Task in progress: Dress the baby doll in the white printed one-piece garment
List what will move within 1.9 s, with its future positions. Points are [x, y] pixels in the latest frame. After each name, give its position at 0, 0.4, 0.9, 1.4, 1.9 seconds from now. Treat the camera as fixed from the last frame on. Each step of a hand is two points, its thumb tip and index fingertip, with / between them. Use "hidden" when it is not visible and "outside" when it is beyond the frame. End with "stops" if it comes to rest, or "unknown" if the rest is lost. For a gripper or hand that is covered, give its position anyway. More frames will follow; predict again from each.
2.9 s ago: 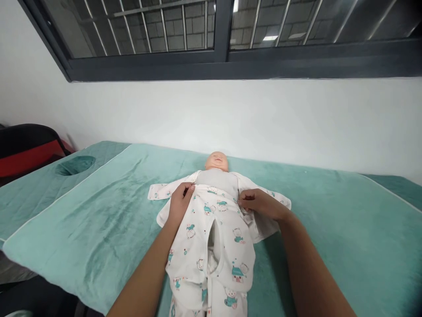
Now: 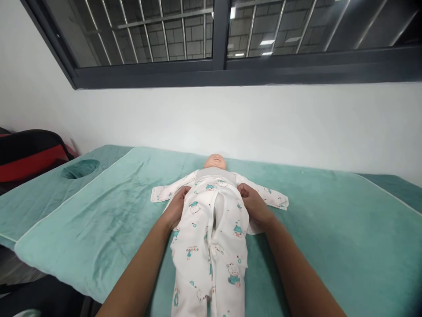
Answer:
white printed baby pants: [210, 240] [216, 240] [215, 236] [215, 230] [216, 227]
right hand: [233, 198]/[241, 197] [239, 196]/[238, 192] [236, 180]/[234, 182] [229, 179]/[228, 181] [227, 171]/[230, 177]

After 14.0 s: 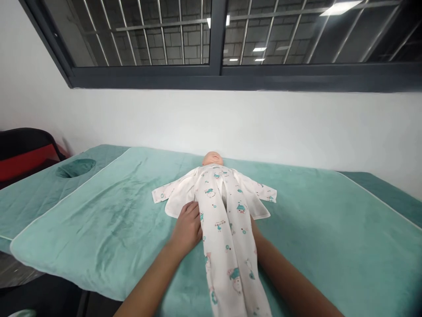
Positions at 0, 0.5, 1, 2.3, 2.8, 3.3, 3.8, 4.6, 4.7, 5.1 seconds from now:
white printed baby shirt: [244, 192] [244, 192] [244, 192] [245, 199] [242, 201] [218, 191] [215, 196] [216, 196] [218, 195] [219, 198]
left hand: [203, 221]/[211, 217] [203, 223]/[211, 212] [202, 223]/[206, 223] [195, 245]/[203, 256] [177, 202]/[173, 199] [169, 199]/[169, 203] [172, 199]/[172, 201] [223, 228]/[231, 226] [221, 221]/[227, 222] [212, 164]/[214, 166]

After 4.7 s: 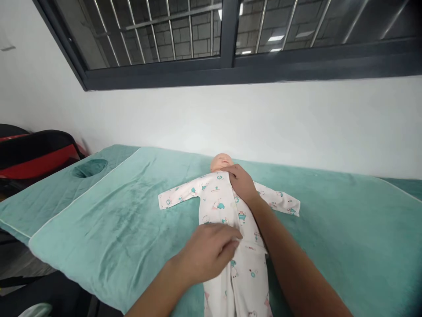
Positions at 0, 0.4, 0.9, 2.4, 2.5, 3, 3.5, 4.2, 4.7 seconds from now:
left hand: [232, 240]/[240, 242] [221, 169]/[224, 170] [225, 168]/[224, 173] [229, 170]/[227, 164] [228, 171]/[227, 165] [225, 174]/[227, 166] [224, 176]/[228, 170] [225, 175]/[226, 169] [225, 179]/[226, 184]
right hand: [230, 174]/[220, 171] [225, 176]/[231, 178] [233, 170]/[232, 175] [230, 175]/[226, 178] [229, 176]/[224, 175] [230, 174]/[227, 172] [227, 176]/[228, 172] [228, 175]/[227, 172] [226, 186]/[235, 188]

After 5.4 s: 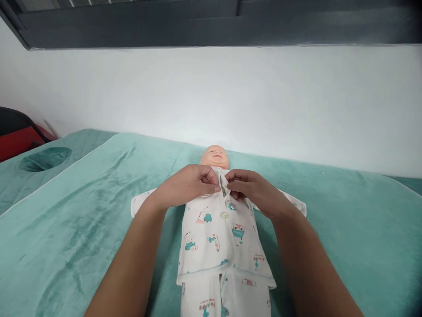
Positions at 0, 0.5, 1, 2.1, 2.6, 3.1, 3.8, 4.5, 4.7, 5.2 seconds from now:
left hand: [220, 188]/[217, 192] [223, 185]/[222, 188] [224, 182]/[224, 184] [219, 191]/[218, 183] [219, 189]/[218, 183] [218, 189]/[216, 181] [219, 190]/[216, 181] [213, 190]/[212, 184] [215, 189]/[214, 183] [217, 194]/[213, 198]
right hand: [228, 186]/[227, 190] [224, 180]/[225, 186] [224, 180]/[226, 186] [220, 181]/[222, 186] [221, 189]/[219, 187] [221, 191]/[217, 186] [216, 192]/[219, 189] [216, 195]/[218, 186] [218, 193]/[219, 185] [219, 190]/[222, 188]

